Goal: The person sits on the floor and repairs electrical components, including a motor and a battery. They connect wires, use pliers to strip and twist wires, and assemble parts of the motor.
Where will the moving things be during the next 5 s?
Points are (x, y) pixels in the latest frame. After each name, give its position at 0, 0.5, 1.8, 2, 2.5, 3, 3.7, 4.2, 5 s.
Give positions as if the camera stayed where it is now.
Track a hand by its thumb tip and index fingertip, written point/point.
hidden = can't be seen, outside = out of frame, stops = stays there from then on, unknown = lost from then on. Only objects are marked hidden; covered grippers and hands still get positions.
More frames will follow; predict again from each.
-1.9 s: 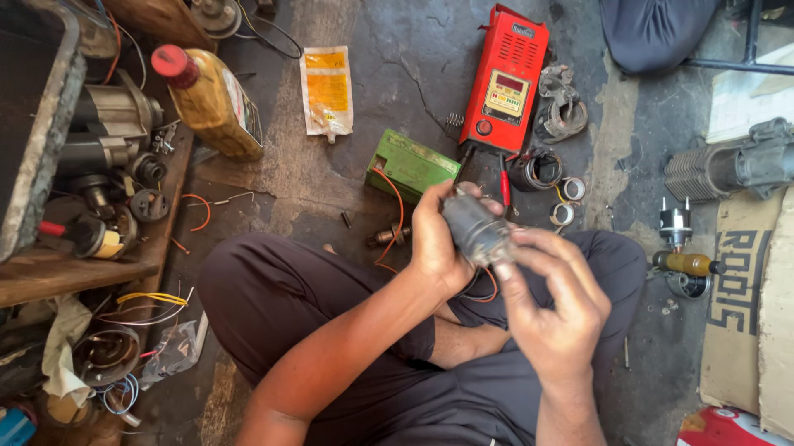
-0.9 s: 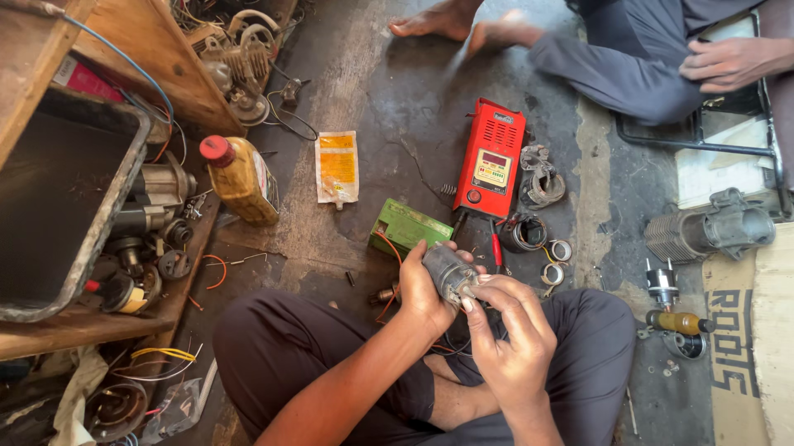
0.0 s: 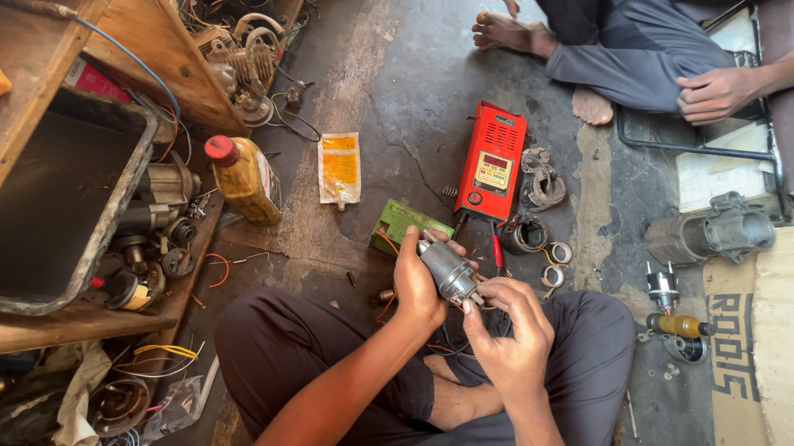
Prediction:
grey cylindrical solenoid: (448, 270) (445, 264) (409, 234) (416, 229) (417, 230) (421, 230) stops
long orange wire: (387, 307) (387, 307) (426, 302) (413, 320) (449, 331) (460, 314) (419, 346) (421, 348) (428, 351)
left hand: (412, 228)/(441, 239) (403, 222)/(436, 232) (387, 192)/(402, 199) (399, 189)/(414, 200) (406, 191)/(419, 198) (414, 196)/(413, 196) (416, 196)/(416, 197) stops
right hand: (468, 301)/(484, 285) (471, 294)/(484, 281) (469, 305)/(471, 301) (435, 329)/(438, 321) (390, 359)/(389, 348) (409, 335)/(408, 328) (426, 272)/(428, 263) stops

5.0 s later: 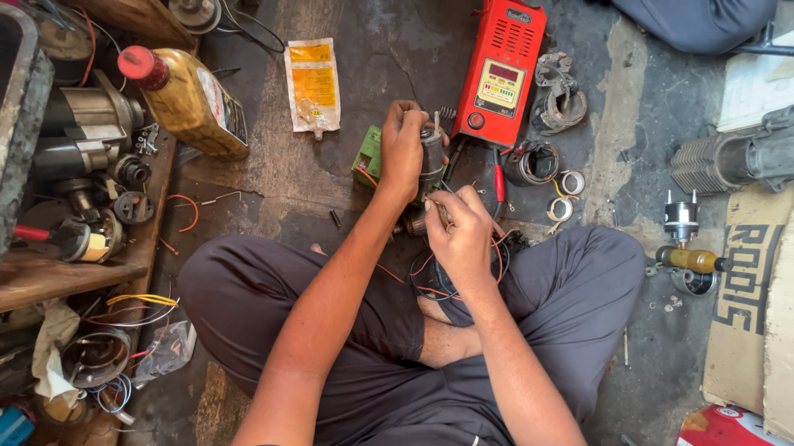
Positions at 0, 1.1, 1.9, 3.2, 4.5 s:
grey cylindrical solenoid: (432, 154) (527, 260) (525, 319) (516, 196) hidden
small metal plunger: hidden hidden (445, 172) (433, 146) (433, 146)
long orange wire: (432, 291) (413, 274) (413, 274) (413, 274) (493, 280)
pale orange wire: hidden hidden hidden (432, 220) (475, 245)
left hand: (422, 112)/(422, 114) (551, 244)/(550, 241) (467, 174)/(469, 159) (387, 267)/(374, 245) (537, 99)/(532, 95)
right hand: (430, 206)/(432, 197) (500, 293)/(515, 238) (490, 334)/(523, 294) (514, 215)/(530, 187) (520, 253)/(507, 240)

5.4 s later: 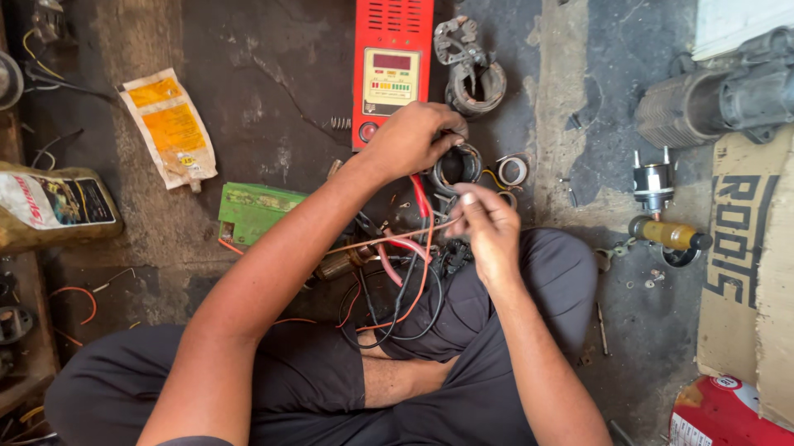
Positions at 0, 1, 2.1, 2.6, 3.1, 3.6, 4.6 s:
long orange wire: (413, 304) (380, 322) (417, 346) (417, 339) (408, 332) stops
pale orange wire: (397, 237) (379, 238) (396, 224) (393, 241) stops
black ring-shaped motor housing: (457, 167) (423, 174) (412, 186) (409, 183) stops
left hand: (457, 141)/(459, 132) (419, 152)/(420, 142) (381, 180)/(411, 153) (377, 172)/(409, 149) (376, 167)/(408, 148) (376, 168)/(407, 148) (386, 161)/(397, 148)
right hand: (465, 196)/(453, 189) (448, 183)/(447, 152) (444, 207)/(458, 192) (443, 208)/(449, 184) (434, 213)/(426, 196) (436, 207)/(433, 197) (432, 202)/(432, 195)

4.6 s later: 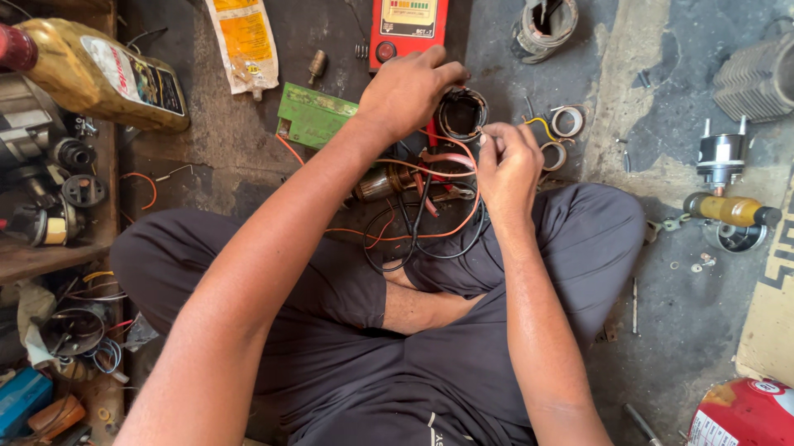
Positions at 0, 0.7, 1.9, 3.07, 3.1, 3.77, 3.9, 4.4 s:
long orange wire: (447, 233) (443, 233) (426, 238) (418, 237) stops
pale orange wire: (437, 172) (436, 169) (421, 179) (411, 173) stops
black ring-shaped motor housing: (462, 113) (444, 111) (455, 109) (470, 110) stops
right hand: (487, 137)/(488, 130) (490, 136)/(490, 132) (450, 131)/(452, 128) (438, 126)/(447, 125) (438, 126)/(447, 125) (442, 119)/(448, 116) (440, 124)/(446, 121) (439, 126)/(446, 126)

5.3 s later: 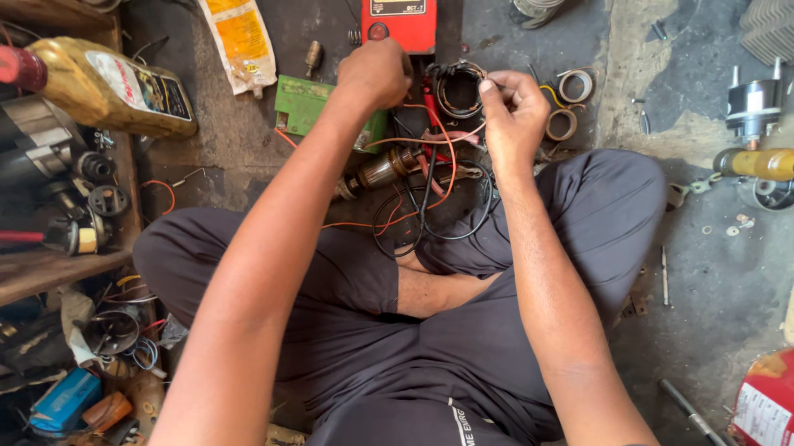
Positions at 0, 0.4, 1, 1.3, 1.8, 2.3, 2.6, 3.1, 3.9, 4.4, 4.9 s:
long orange wire: (434, 203) (434, 205) (436, 205) (436, 204) (437, 198) (443, 192) (444, 186) (444, 176) stops
pale orange wire: (434, 141) (436, 142) (438, 141) (438, 141) (438, 135) (438, 130) (442, 124) (442, 115) stops
left hand: (404, 79)/(407, 73) (412, 90)/(411, 80) (420, 88)/(412, 85) (423, 87)/(414, 85) (425, 89)/(414, 89) (426, 87)/(413, 92) (426, 79)/(415, 84) (423, 65)/(413, 71) stops
right hand: (485, 82)/(489, 79) (481, 81)/(486, 79) (477, 80)/(482, 77) (476, 80)/(480, 78) (481, 77)/(485, 69) (477, 63)/(480, 57) (478, 54)/(483, 44) (479, 41)/(482, 27) (484, 47)/(487, 39) (484, 46)/(487, 37) (480, 42)/(485, 32)

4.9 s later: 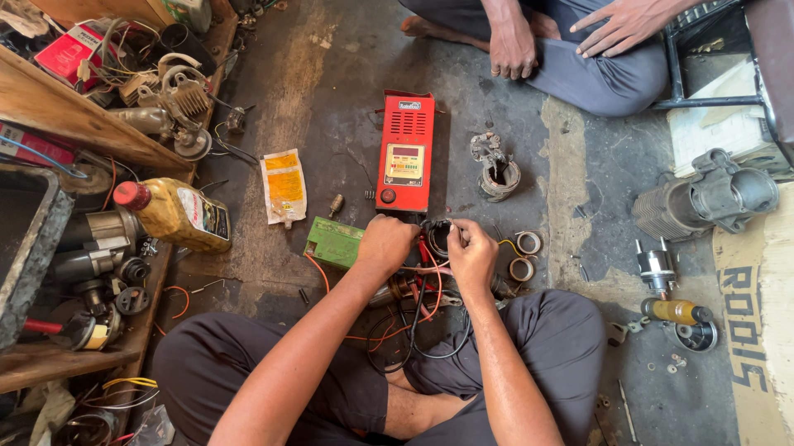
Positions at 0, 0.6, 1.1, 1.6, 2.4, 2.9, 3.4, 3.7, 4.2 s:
long orange wire: (428, 317) (427, 318) (428, 316) (428, 315) (428, 317) (429, 315) (424, 316) (425, 326) (342, 342)
pale orange wire: (428, 269) (427, 269) (427, 267) (428, 268) (427, 270) (429, 271) (425, 270) (410, 281) (344, 252)
left hand: (414, 237)/(408, 240) (411, 237)/(410, 239) (416, 237)/(410, 237) (418, 235)/(413, 231) (418, 237)/(413, 235) (419, 237)/(415, 233) (421, 230)/(414, 226) (376, 233)/(381, 226) (239, 200)/(254, 195)
right hand: (454, 228)/(456, 222) (451, 227)/(454, 222) (453, 224)/(455, 219) (453, 226)/(455, 223) (453, 225)/(456, 221) (451, 229)/(454, 225) (452, 232)/(452, 228) (460, 339)/(461, 330) (472, 256)/(484, 220)

